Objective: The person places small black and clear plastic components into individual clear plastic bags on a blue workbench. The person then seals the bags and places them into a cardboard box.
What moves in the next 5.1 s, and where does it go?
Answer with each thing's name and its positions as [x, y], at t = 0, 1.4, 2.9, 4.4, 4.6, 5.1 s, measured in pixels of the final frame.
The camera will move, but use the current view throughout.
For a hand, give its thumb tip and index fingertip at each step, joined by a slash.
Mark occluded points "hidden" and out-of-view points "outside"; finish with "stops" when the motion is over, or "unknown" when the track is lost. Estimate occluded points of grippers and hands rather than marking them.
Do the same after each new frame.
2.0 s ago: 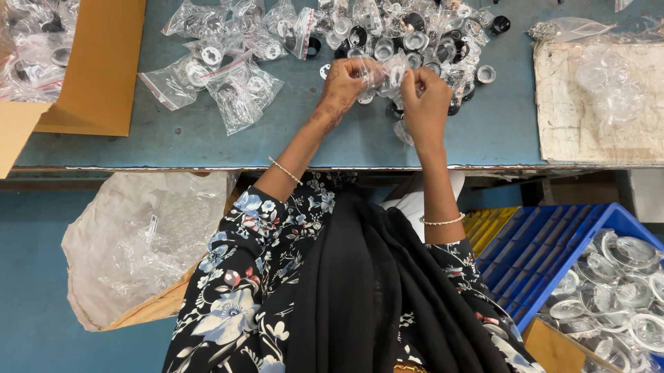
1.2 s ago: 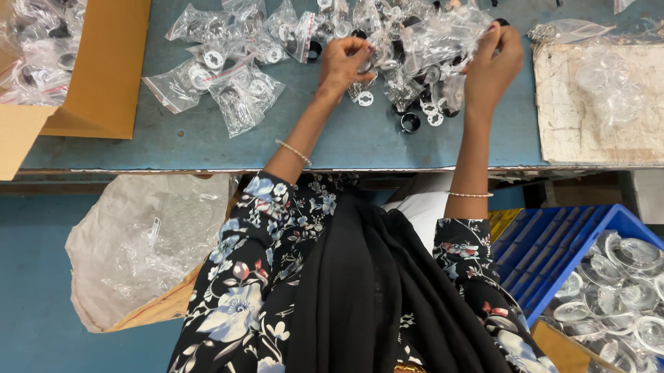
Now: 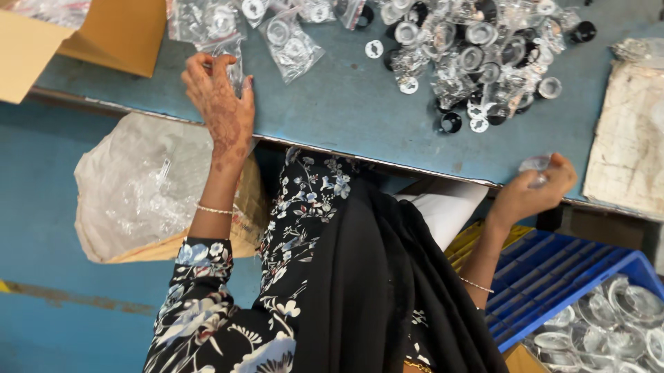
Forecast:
crumpled clear zip bags: [536, 169] [418, 171] [406, 172] [411, 170] [426, 155] [512, 35]
clear zip bag for components: [226, 64] [393, 128] [399, 134] [422, 109] [439, 97] outside
left hand: [248, 82]/[235, 65] [399, 148]/[404, 137] [398, 151]/[394, 151] [405, 112]/[392, 111] [416, 89]/[413, 84] [434, 18]/[437, 5]
right hand: [534, 178]/[543, 165] [417, 147]/[416, 138] [411, 144]/[402, 152] [417, 137]/[403, 140] [448, 123]/[419, 129] outside/[512, 9]

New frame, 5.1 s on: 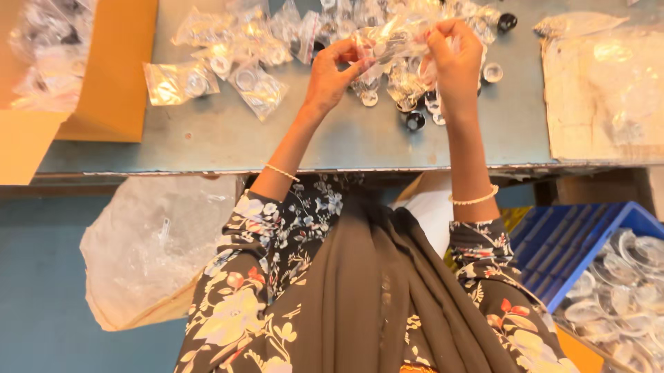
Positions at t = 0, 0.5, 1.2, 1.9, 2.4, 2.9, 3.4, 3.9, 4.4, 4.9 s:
crumpled clear zip bags: [436, 60] outside [498, 57] [532, 121] [518, 124] [409, 162] [396, 165] [402, 157] [390, 144] [399, 135]
clear zip bag for components: [392, 41] outside outside [528, 102] hidden hidden hidden hidden hidden hidden
clear zip bag for components: [257, 89] [257, 89] [257, 89] [264, 83] [279, 95] [360, 131] [362, 133] [361, 130] [361, 129] [369, 147]
left hand: [370, 60]/[369, 50] [366, 36]/[362, 23] [362, 30]/[359, 21] [278, 104]/[274, 94] [256, 81]/[255, 78] [343, 113]/[343, 111] [348, 118]/[345, 114] [359, 129]/[353, 117] [368, 139]/[380, 119] [365, 124]/[367, 120]
right hand: [431, 32]/[428, 41] outside outside [527, 107]/[542, 107] [529, 108]/[536, 112] [398, 138]/[389, 137] [376, 154]/[375, 147] [393, 138]/[386, 137] [379, 148]/[379, 134] [376, 132]/[376, 123]

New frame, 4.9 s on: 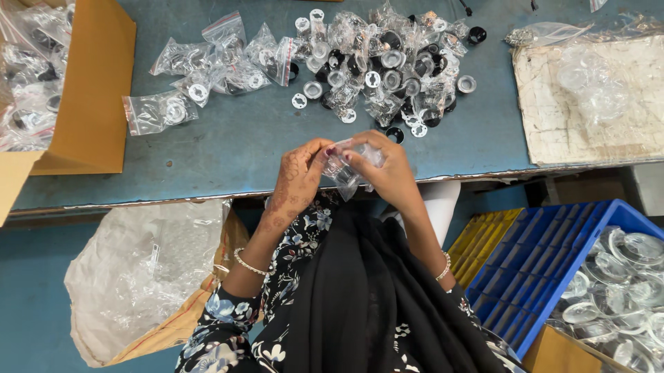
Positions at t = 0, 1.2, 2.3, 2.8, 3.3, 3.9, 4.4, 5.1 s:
crumpled clear zip bags: [371, 157] [367, 151] [363, 188] [367, 193] [362, 191] [371, 186] [371, 187] [384, 162]
clear zip bag for components: [344, 169] [344, 158] [343, 174] [345, 180] [343, 175] [335, 171] [334, 152] [352, 135]
left hand: [335, 148]/[338, 144] [330, 160]/[328, 157] [340, 178]/[336, 181] [343, 181]/[338, 188] [340, 180]/[332, 188] [320, 164]/[306, 168] [317, 154]/[315, 153] [339, 147]/[344, 119]
right hand: [348, 156]/[348, 146] [348, 145]/[358, 142] [348, 169]/[349, 185] [353, 181]/[357, 191] [346, 178]/[352, 190] [354, 178]/[362, 188] [362, 162]/[349, 161] [387, 134]/[379, 139]

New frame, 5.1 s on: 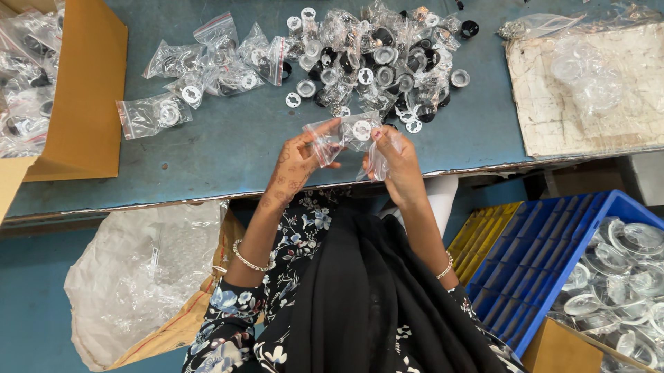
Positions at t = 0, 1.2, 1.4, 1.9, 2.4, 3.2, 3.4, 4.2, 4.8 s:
crumpled clear zip bags: [378, 161] [375, 174] [374, 174] [392, 123] [395, 58] [399, 38] [378, 53] outside outside
clear zip bag for components: [345, 136] [343, 149] [343, 149] [359, 97] [372, 24] [370, 10] [360, 17] [374, 2] [360, 6]
left hand: [333, 148]/[336, 120] [345, 166]/[344, 135] [344, 165]/[343, 140] [340, 105]/[344, 95] [356, 42]/[364, 29] [346, 33]/[346, 3] [349, 43]/[354, 10] [353, 32]/[350, 8] [348, 30]/[347, 7]
right hand: [380, 133]/[372, 138] [363, 153]/[359, 159] [365, 152]/[359, 156] [392, 98]/[384, 99] [382, 32]/[383, 40] [384, 14]/[385, 23] [364, 32]/[366, 41] outside outside

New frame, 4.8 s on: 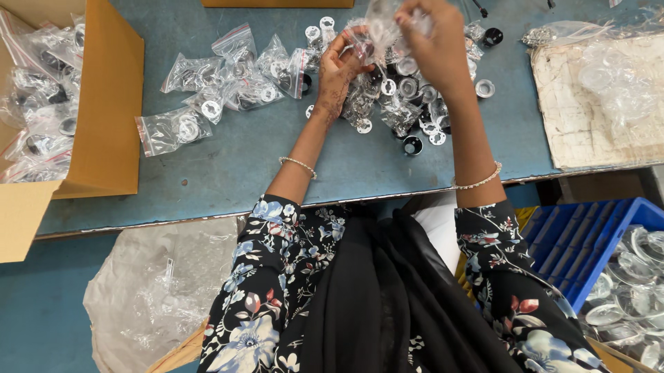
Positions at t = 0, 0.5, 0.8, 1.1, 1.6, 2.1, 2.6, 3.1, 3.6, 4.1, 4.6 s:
crumpled clear zip bags: [417, 23] [439, 12] [462, 8] [471, 11] [482, 111] [508, 141] [508, 140] [519, 149] [402, 193] [390, 199] [390, 202]
clear zip bag for components: [378, 29] [394, 28] [403, 23] [424, 20] [474, 81] hidden hidden hidden hidden hidden hidden
clear zip bag for components: [282, 67] [282, 67] [282, 67] [282, 67] [289, 70] [294, 72] [286, 68] [253, 52] [361, 162] [367, 166] [371, 169]
left hand: [365, 51]/[362, 29] [371, 52]/[366, 31] [364, 57]/[364, 30] [363, 56]/[364, 33] [309, 39]/[309, 27] [306, 89]/[280, 54] [283, 84]/[267, 51] [222, 37]/[225, 40] [339, 166]/[343, 163] [370, 187]/[369, 185] [373, 197]/[363, 196]
right hand: [400, 18]/[405, 18] [424, 0]/[426, 4] outside [449, 3]/[453, 0] [515, 92]/[475, 82] [506, 126]/[522, 122] [502, 143]/[508, 133] [519, 144]/[518, 141] [389, 180]/[383, 180] [376, 179]/[375, 192] [376, 187]/[376, 198]

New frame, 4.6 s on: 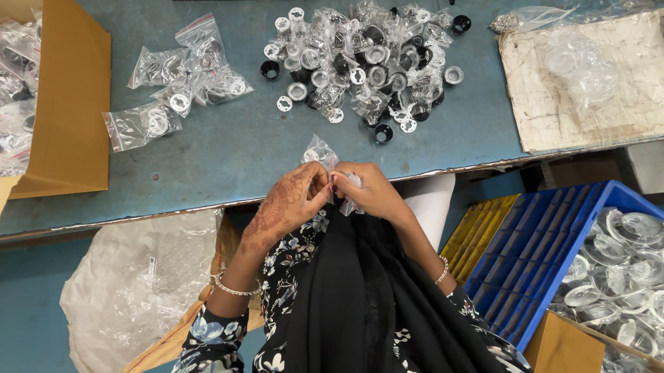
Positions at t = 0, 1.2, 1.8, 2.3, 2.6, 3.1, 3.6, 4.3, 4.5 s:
crumpled clear zip bags: [351, 191] [346, 190] [345, 178] [346, 184] [347, 188] [353, 184] [356, 182] [390, 65] [411, 19]
clear zip bag for components: [320, 159] [318, 157] [318, 156] [315, 160] [305, 151] [322, 155] [326, 160] [352, 25] [362, 3]
left hand: [331, 186]/[321, 186] [322, 181]/[318, 179] [315, 173]/[308, 173] [300, 173]/[300, 166] [289, 168]/[305, 167] [298, 160]/[311, 150] [327, 177]/[327, 147] [341, 44]/[343, 14] [339, 21]/[344, 0]
right hand: [335, 176]/[336, 187] [329, 179]/[328, 185] [332, 174]/[335, 181] [331, 178]/[338, 184] [335, 173]/[334, 183] [356, 150]/[340, 156] [360, 149]/[346, 160] [392, 25]/[381, 34] outside/[395, 11]

